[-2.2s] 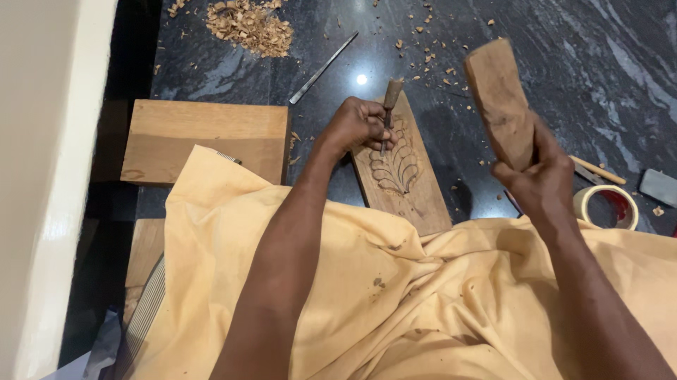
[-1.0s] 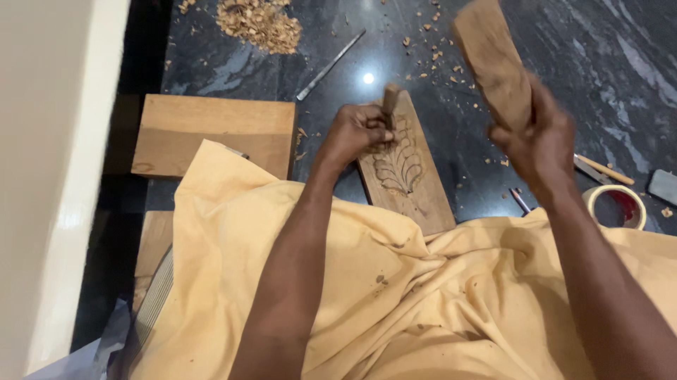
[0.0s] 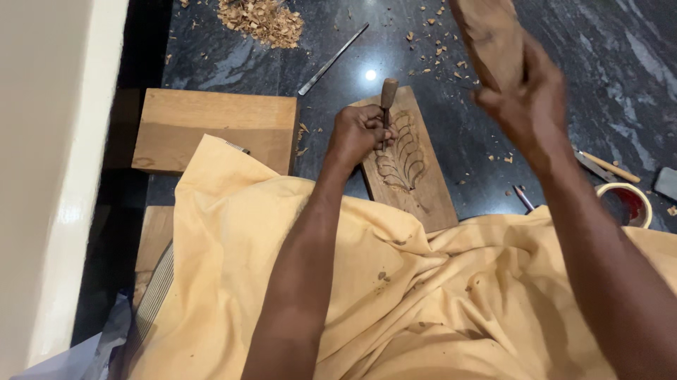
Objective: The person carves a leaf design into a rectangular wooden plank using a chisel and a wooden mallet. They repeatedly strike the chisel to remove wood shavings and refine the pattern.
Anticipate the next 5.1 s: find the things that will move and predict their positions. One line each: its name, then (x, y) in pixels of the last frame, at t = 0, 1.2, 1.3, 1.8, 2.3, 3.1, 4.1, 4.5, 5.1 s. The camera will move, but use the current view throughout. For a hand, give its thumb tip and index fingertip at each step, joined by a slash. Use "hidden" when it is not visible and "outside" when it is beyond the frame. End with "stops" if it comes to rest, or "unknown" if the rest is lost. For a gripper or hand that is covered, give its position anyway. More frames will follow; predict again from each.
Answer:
small carving chisel with wooden handle: (386, 113) (369, 113) (371, 111) (375, 111) (375, 112) (380, 120) (367, 116) (370, 117) (381, 126)
wooden block mallet: (493, 40) (470, 46) (467, 44) (435, 20) (398, 19) (400, 57) (446, 27) (384, 26) (398, 57)
left hand: (388, 131)/(394, 124) (375, 128)/(376, 119) (377, 127)/(378, 119) (377, 128)/(384, 119) (379, 130)/(382, 120) (382, 136)/(389, 125) (375, 130)/(377, 122) (377, 133)/(379, 124) (378, 140)/(383, 132)
right hand: (471, 95)/(506, 27) (484, 110)/(502, 37) (482, 107)/(500, 33) (443, 78)/(449, 9) (430, 67)/(428, 12) (449, 82)/(427, 27) (457, 84)/(470, 6) (436, 59)/(421, 12) (441, 89)/(420, 41)

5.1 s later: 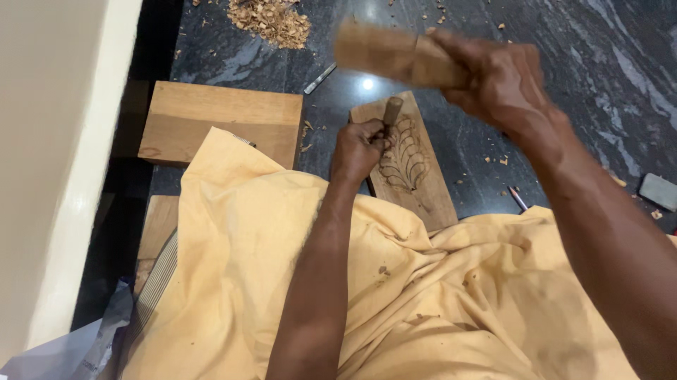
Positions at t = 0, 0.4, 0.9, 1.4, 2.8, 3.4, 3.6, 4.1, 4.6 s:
small carving chisel with wooden handle: (386, 126) (377, 109) (384, 112) (395, 120) (366, 146) (364, 140) (364, 139) (363, 139) (370, 141)
wooden block mallet: (407, 57) (491, 27) (497, 23) (440, 63) (503, 158) (503, 164) (501, 163) (495, 162) (513, 166)
left hand: (383, 139)/(388, 131) (386, 123)/(388, 115) (389, 127)/(393, 120) (393, 138)/(400, 127) (375, 149)/(375, 151) (375, 149)/(378, 145) (375, 149)/(379, 144) stops
right hand: (449, 90)/(430, 42) (485, 74)/outside (480, 63)/(505, 3) (476, 103)/(475, 40) (486, 215)/(512, 182) (485, 220)/(517, 182) (484, 219)/(514, 182) (481, 220)/(509, 185) (490, 223)/(527, 194)

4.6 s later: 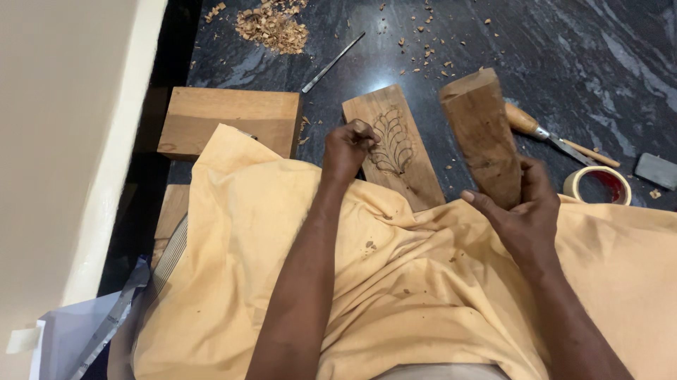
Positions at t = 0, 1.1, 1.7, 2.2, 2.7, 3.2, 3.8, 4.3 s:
small carving chisel with wooden handle: (362, 132) (333, 125) (355, 128) (355, 127) (377, 138) (364, 134) (348, 125) (354, 128)
wooden block mallet: (484, 139) (464, 130) (468, 127) (462, 127) (457, 130) (460, 127) (455, 131) (466, 126)
left hand: (370, 139)/(374, 136) (355, 126)/(353, 121) (369, 137)/(371, 131) (369, 136)/(372, 131) (375, 145)/(384, 140) (374, 142)/(378, 140) (368, 134)/(370, 129) (370, 138)/(373, 133)
right hand: (467, 195)/(501, 165) (458, 175)/(495, 131) (462, 175)/(497, 133) (458, 177)/(491, 132) (455, 177)/(489, 133) (457, 178)/(492, 133) (455, 176)/(488, 133) (463, 175)/(498, 134)

